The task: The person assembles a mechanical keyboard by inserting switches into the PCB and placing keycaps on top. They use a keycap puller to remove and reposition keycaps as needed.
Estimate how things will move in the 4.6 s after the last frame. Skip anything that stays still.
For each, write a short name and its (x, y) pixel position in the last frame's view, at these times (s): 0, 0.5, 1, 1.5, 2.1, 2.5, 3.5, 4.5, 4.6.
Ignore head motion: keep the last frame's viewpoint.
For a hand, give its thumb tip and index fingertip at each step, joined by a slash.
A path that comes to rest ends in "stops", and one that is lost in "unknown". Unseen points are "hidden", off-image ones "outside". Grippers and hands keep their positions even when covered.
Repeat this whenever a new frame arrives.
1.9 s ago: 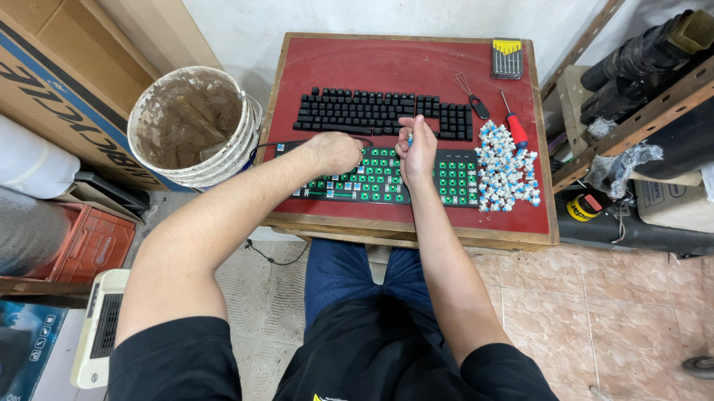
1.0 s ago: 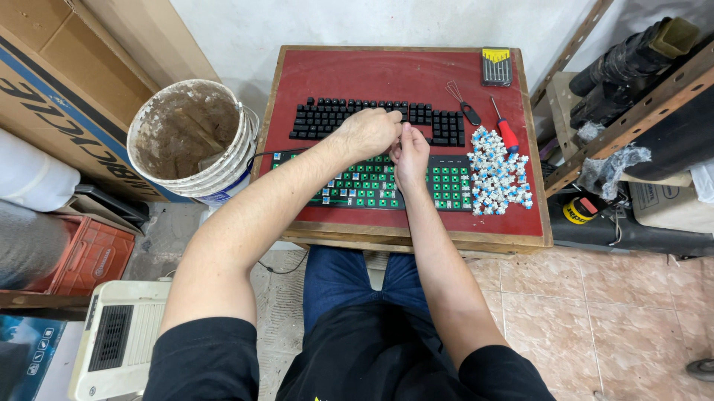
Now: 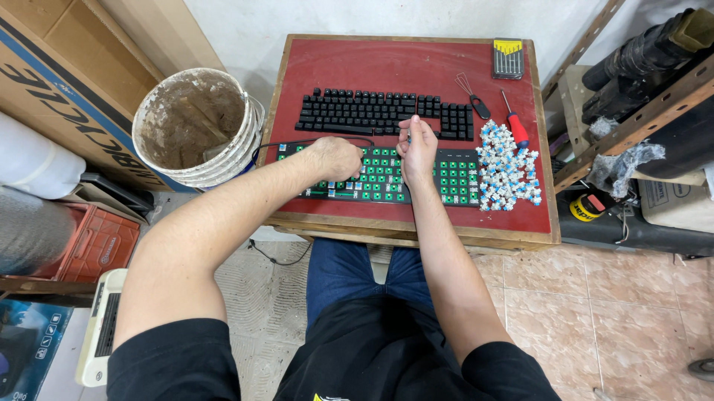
small metal switch puller: hidden hidden hidden hidden (384, 133) (378, 137) (318, 163) (345, 147) (345, 145)
handful of blue and white switches: (408, 138) (408, 138) (407, 139) (407, 138) (421, 136) hidden hidden (381, 142) (381, 142)
left hand: (360, 175)/(350, 170) (357, 175)/(348, 173) (354, 173)/(348, 170) (363, 165)/(357, 164) (384, 139)/(377, 134) (378, 146)/(371, 143) (318, 167)/(309, 172) (341, 152)/(337, 148) (344, 153)/(340, 151)
right hand: (416, 114)/(401, 122) (417, 114)/(401, 122) (416, 115)/(401, 123) (416, 115)/(401, 122) (436, 116)/(414, 121) (430, 116)/(424, 123) (392, 131)/(398, 134) (396, 119)/(375, 126) (396, 119)/(374, 126)

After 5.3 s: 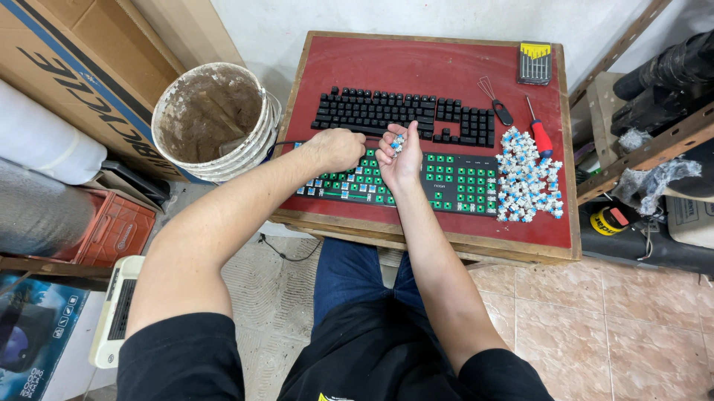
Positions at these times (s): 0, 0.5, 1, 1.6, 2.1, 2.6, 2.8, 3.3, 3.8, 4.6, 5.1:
small metal switch puller: (362, 135) (362, 129) (392, 127) hidden hidden (376, 132) (387, 127) hidden hidden (351, 133) (378, 132)
left hand: (356, 157)/(355, 153) (359, 137)/(353, 138) (387, 138)/(383, 136) (347, 154)/(346, 148) (348, 148)/(345, 150) (372, 141)/(363, 142) (383, 140)/(375, 136) (331, 141)/(327, 143) (335, 140)/(334, 144) (345, 139)/(339, 143) (367, 136)/(363, 138)
right hand: (416, 119)/(391, 126) (415, 118)/(391, 125) (403, 117)/(387, 127) (404, 118)/(386, 126) (403, 119)/(385, 127) (400, 119)/(383, 127) (400, 118)/(383, 128) (394, 122)/(383, 128) stops

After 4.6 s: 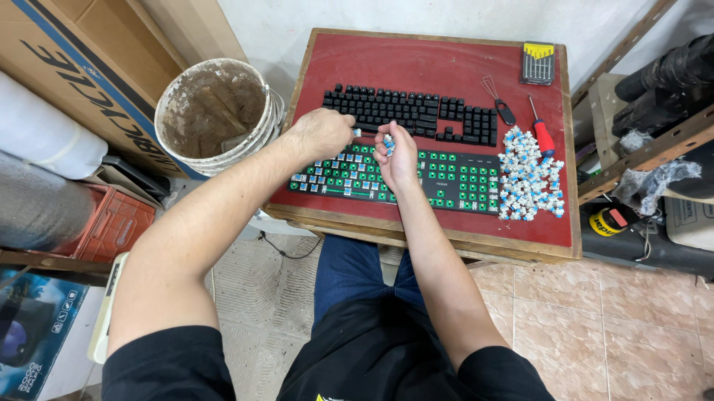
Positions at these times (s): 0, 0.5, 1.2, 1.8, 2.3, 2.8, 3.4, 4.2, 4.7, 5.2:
small metal switch puller: (353, 131) (380, 131) (374, 140) stops
handful of blue and white switches: (389, 144) (389, 145) (489, 143) (589, 162) (583, 161) (572, 167) hidden hidden hidden hidden
left hand: (347, 137)/(341, 141) (369, 134)/(365, 136) (379, 148)/(372, 158) stops
right hand: (393, 120)/(381, 126) (394, 119)/(381, 124) (502, 121)/(486, 125) (617, 139)/(593, 144) (609, 141)/(587, 145) (601, 143)/(586, 140) (613, 140)/(584, 132) (599, 134)/(573, 133) (605, 139)/(582, 136) (576, 138)/(557, 129)

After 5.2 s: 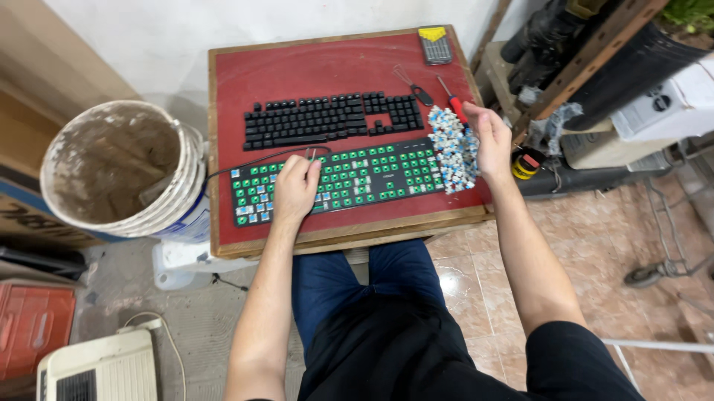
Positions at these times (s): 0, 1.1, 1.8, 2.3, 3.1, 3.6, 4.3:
handful of blue and white switches: hidden hidden hidden (303, 152) (324, 157) stops
left hand: (318, 162)/(312, 175) (286, 177)/(280, 175) (298, 177)/(288, 178) (300, 161)/(293, 160) (289, 185)/(282, 179) (288, 181)/(281, 180) (289, 175)/(277, 170)
right hand: (485, 111)/(466, 105) (330, 130)/(310, 134) (335, 130)/(314, 131) stops

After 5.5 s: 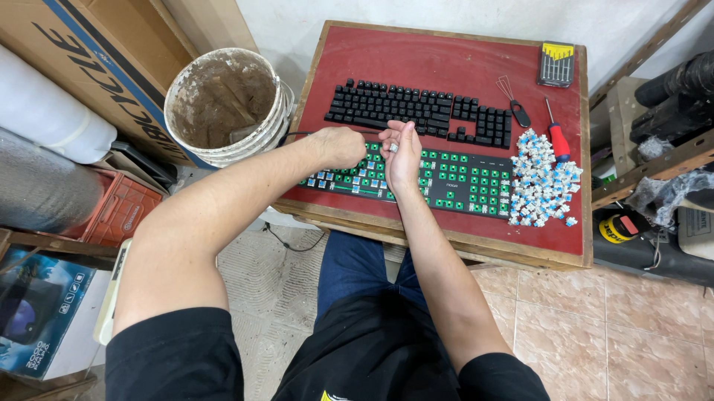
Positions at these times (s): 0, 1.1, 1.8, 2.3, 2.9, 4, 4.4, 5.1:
left hand: (357, 157)/(349, 158) (350, 154)/(341, 144) (346, 158)/(340, 153) (347, 155)/(342, 159) (362, 141)/(352, 139) (361, 155)/(355, 150) stops
right hand: (414, 122)/(391, 121) (405, 121)/(386, 125) (398, 123)/(386, 126) (395, 126)/(386, 128) (402, 122)/(387, 126) stops

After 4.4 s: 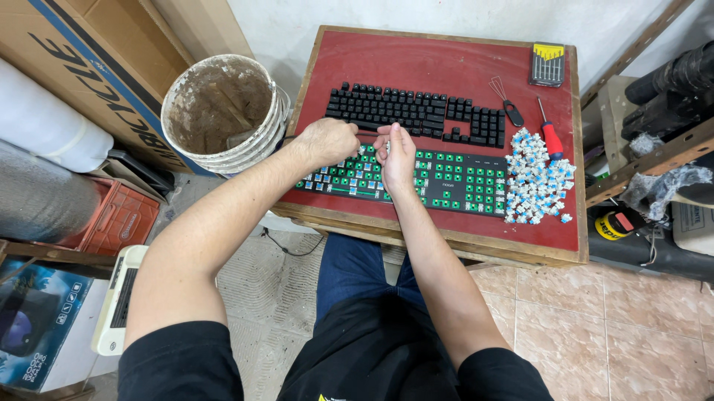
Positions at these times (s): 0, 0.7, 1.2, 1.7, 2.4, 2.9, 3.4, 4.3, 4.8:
small metal switch puller: hidden (360, 146) (361, 145) (362, 144) (373, 129) hidden hidden hidden (365, 136)
left hand: (357, 155)/(349, 149) (358, 156)/(349, 152) (360, 155)/(351, 149) (362, 152)/(350, 151) (375, 150)/(365, 138) (342, 161)/(336, 150) (338, 161)/(333, 155) (338, 162)/(331, 162) (366, 144)/(355, 145)
right hand: (397, 123)/(380, 128) (398, 123)/(381, 127) (397, 123)/(380, 127) (397, 124)/(381, 128) (382, 127)/(378, 130) (401, 125)/(390, 129) stops

